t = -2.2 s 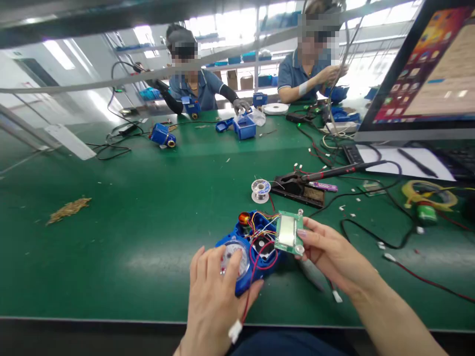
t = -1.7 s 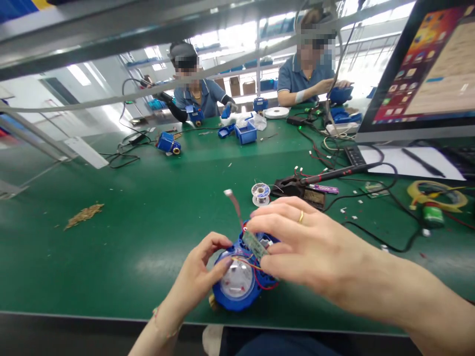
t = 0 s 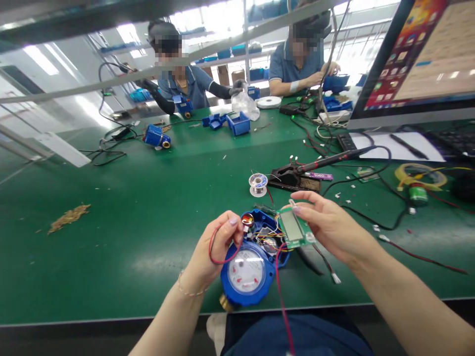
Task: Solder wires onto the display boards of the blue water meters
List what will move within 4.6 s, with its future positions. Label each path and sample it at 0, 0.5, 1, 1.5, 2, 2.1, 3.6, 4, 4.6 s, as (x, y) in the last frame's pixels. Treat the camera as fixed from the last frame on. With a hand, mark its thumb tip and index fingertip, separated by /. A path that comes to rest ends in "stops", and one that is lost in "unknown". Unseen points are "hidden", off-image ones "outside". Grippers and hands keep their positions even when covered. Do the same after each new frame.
blue water meter: (252, 259) (258, 259) (247, 243) (245, 232) (249, 230) stops
black and red soldering iron: (332, 159) (332, 159) (332, 159) (332, 159) (332, 159) (332, 159) (404, 233) (385, 245) (357, 264)
red-black lead with white connector: (283, 302) (295, 293) (275, 288) (282, 298) hidden hidden (261, 290) stops
left hand: (240, 218)/(241, 235) (261, 284)/(260, 253) (230, 267)/(245, 246) (282, 252)/(273, 252) (275, 240)/(275, 251) (276, 240)/(276, 250) (276, 238)/(277, 248) stops
right hand: (291, 208)/(292, 198) (290, 224)/(281, 201) (285, 217)/(276, 196) (283, 217)/(267, 184) (298, 209)/(287, 187) (311, 185)/(305, 176) (400, 229)/(401, 239) unknown

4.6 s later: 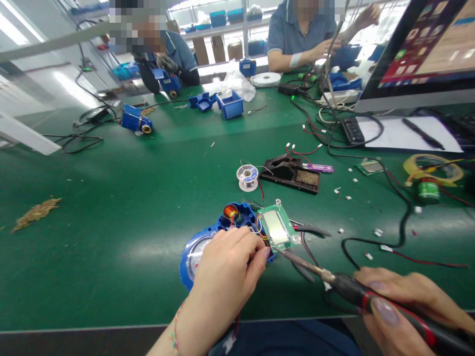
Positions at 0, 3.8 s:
left hand: (264, 247)/(261, 260) (237, 244)/(234, 241)

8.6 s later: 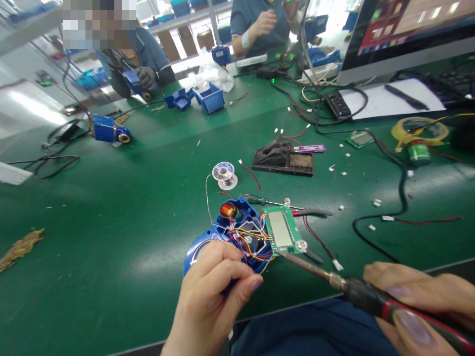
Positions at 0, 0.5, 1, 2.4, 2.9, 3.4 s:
black and red soldering iron: hidden hidden (386, 286) hidden hidden (420, 192)
white spool of solder wire: (225, 175) (225, 175) (225, 175) (225, 175) (225, 161) (226, 158)
left hand: (254, 274)/(254, 287) (242, 274)/(242, 288) (211, 263)/(212, 277) (189, 198)/(185, 200) (228, 163)/(225, 154) (249, 272)/(235, 266)

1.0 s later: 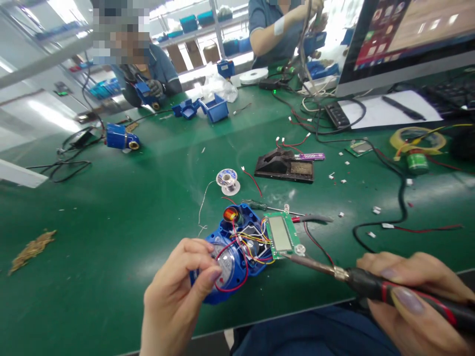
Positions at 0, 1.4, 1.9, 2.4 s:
black and red soldering iron: (375, 287) hidden hidden (410, 200)
white spool of solder wire: (228, 182) (228, 182) (229, 168) (230, 166)
left hand: (215, 264)/(216, 276) (194, 202)/(190, 205) (231, 170)/(229, 161) (250, 272)/(237, 267)

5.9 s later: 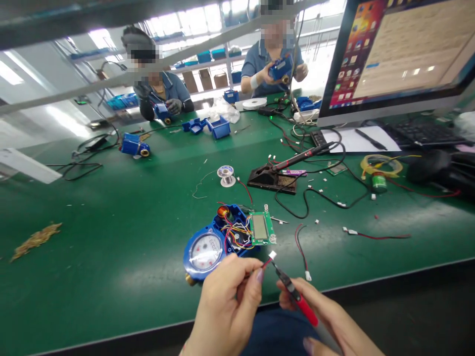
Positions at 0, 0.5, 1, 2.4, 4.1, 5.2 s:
red and gray wire cutters: (295, 293) (297, 293) (371, 229) (305, 278) (295, 275) (303, 270)
red-black lead with white connector: (265, 264) (269, 268) (259, 260) (273, 256) hidden (257, 256)
left hand: (258, 272)/(267, 274) (264, 276)/(273, 273) (259, 264)/(265, 271) (274, 258)/(283, 261) (229, 214)/(232, 240) (243, 231)/(232, 263)
right hand: (303, 337)/(285, 286) (302, 330)/(283, 311) (346, 240)/(361, 239) (310, 290)/(290, 259) (276, 275)/(273, 274) (307, 299)/(279, 275)

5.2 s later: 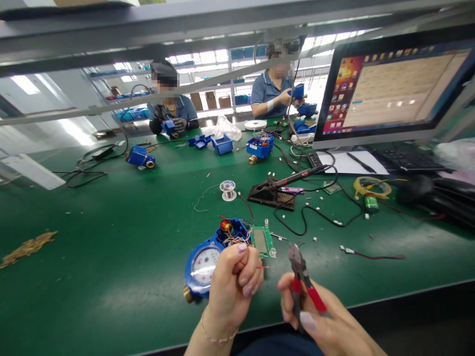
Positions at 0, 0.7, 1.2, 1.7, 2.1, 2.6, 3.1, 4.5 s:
red and gray wire cutters: (303, 281) (290, 296) (290, 293) (280, 290) (279, 288) (312, 269) (330, 273) (330, 278)
red-black lead with white connector: (260, 268) (270, 270) (270, 271) hidden hidden hidden (261, 257) (275, 249)
left hand: (247, 243)/(237, 275) (272, 267)/(272, 306) (273, 266)/(271, 303) (255, 241)/(264, 272) (261, 239)/(253, 272) (247, 230)/(241, 256) (257, 239)/(262, 256) (276, 242)/(289, 259)
right hand: (307, 310)/(280, 289) (297, 328)/(286, 337) (291, 312)/(279, 318) (270, 328)/(273, 314) (275, 332)/(271, 306) (298, 301)/(300, 289) (324, 287)/(303, 270) (333, 312)/(310, 285)

